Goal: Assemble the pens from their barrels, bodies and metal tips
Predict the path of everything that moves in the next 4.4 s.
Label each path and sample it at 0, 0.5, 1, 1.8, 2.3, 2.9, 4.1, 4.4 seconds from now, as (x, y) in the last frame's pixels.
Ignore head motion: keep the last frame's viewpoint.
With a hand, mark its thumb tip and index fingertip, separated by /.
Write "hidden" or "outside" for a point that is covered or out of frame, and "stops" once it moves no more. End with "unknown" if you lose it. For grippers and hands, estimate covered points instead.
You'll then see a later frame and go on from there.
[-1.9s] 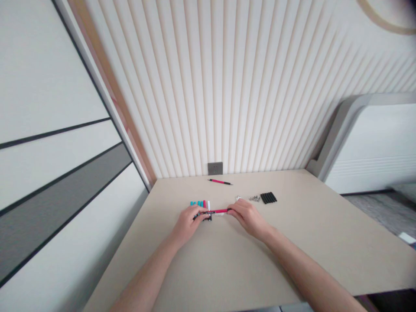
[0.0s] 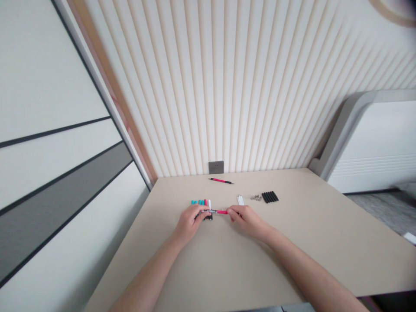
red pen barrel with clip: (213, 211) (213, 210) (212, 209) (212, 205) (212, 207) (211, 212) (185, 202) (183, 209)
left hand: (208, 213)/(210, 211) (206, 209)/(206, 219) (204, 209)/(206, 214) (204, 208)/(206, 205) (204, 208)/(207, 207) (207, 211)/(209, 211) (186, 208)/(188, 202) (184, 218)/(185, 214)
right hand: (228, 212)/(226, 217) (229, 212)/(223, 210) (228, 212)/(226, 210) (231, 208)/(230, 214) (230, 210)/(223, 203) (226, 217)/(220, 219) (228, 214)/(224, 218) (228, 214)/(224, 218)

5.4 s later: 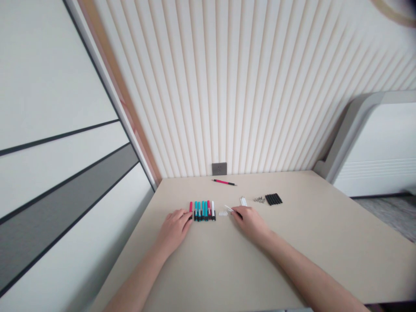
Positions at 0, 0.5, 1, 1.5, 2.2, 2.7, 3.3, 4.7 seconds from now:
black pen grip section: (238, 214) (240, 211) (242, 209) (245, 206) (246, 207) (246, 207) (246, 208) (236, 215)
white ink refill: (231, 210) (228, 210) (235, 203) (239, 202) (239, 202) (239, 202) (238, 202) (229, 210)
left hand: (192, 220)/(195, 216) (193, 218)/(196, 215) (194, 215)/(198, 211) (229, 213)/(232, 209) (229, 215)/(231, 212) (228, 214)/(230, 214) (227, 215)/(229, 216) (219, 214)/(219, 217)
right hand: (233, 212)/(230, 217) (231, 213)/(232, 218) (237, 205)/(237, 213) (240, 203)/(240, 211) (241, 203)/(241, 211) (240, 204)/(240, 211) (240, 204)/(241, 212) (231, 212)/(227, 215)

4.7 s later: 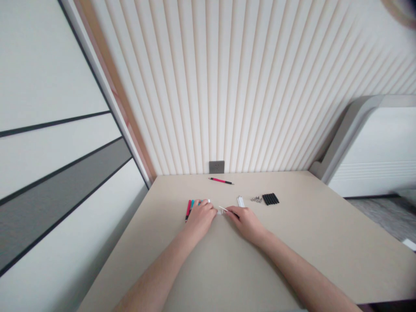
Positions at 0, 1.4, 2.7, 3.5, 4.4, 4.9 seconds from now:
black pen grip section: (233, 215) (236, 211) (219, 213) stops
white ink refill: (226, 210) (228, 205) (235, 202) (246, 208) stops
right hand: (228, 212)/(223, 214) (229, 209)/(225, 210) (233, 202)/(229, 207) (255, 209)/(244, 208) (248, 208)/(243, 208) (243, 208)/(240, 204)

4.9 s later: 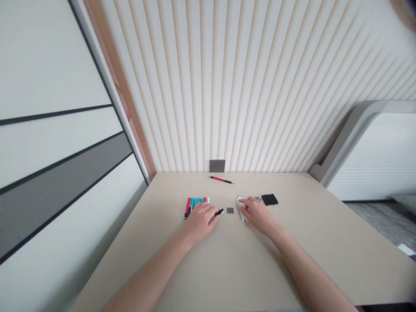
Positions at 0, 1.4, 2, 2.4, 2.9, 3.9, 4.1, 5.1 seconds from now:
right hand: (242, 207)/(239, 204) (247, 204)/(245, 206) (230, 211)/(226, 207) (226, 215)/(221, 215) (226, 217)/(222, 219) (236, 209)/(234, 208) (236, 209)/(235, 208) (223, 219)/(218, 216)

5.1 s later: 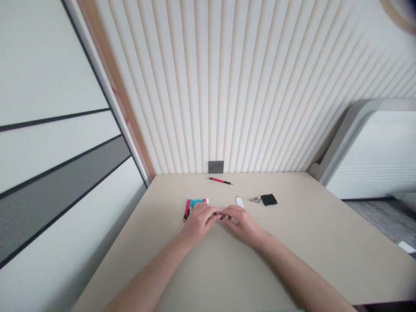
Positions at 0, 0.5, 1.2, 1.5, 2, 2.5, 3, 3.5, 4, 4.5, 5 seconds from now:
black pen grip section: (222, 217) (271, 187) (278, 198) stops
red pen with black grip: (220, 180) (220, 180) (220, 180) (220, 180) (220, 180) (220, 180) (220, 180) (217, 184) (221, 208) stops
left hand: (220, 217)/(221, 214) (215, 214)/(220, 210) (209, 209)/(211, 202) (212, 216)/(212, 202) (210, 215)/(211, 203) (211, 215)/(211, 203) (213, 214)/(214, 206) (210, 211)/(214, 201) (213, 211)/(215, 210) (212, 209)/(212, 206) (210, 207)/(211, 207)
right hand: (222, 221)/(217, 218) (270, 190)/(268, 188) (279, 198)/(277, 199) (281, 198)/(277, 193) (282, 199)/(277, 193) (283, 197)/(277, 193) (238, 188)/(233, 185) (229, 187)/(228, 187) (234, 206)/(229, 204) (239, 202)/(240, 215) (238, 201)/(240, 214)

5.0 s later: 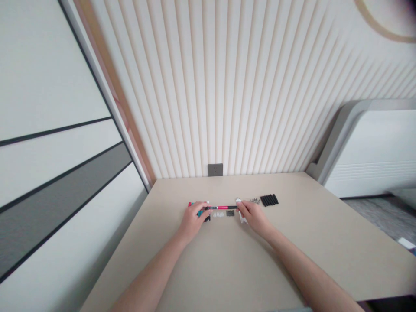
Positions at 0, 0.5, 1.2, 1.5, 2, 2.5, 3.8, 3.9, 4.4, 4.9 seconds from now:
right hand: (238, 203)/(240, 216) (241, 202)/(239, 209) (239, 203)/(238, 209) (239, 202)/(238, 210) (237, 204)/(236, 210) (237, 205)/(234, 204) (263, 204)/(258, 200) (260, 206)/(257, 204) (257, 207)/(254, 206) (246, 204)/(243, 203)

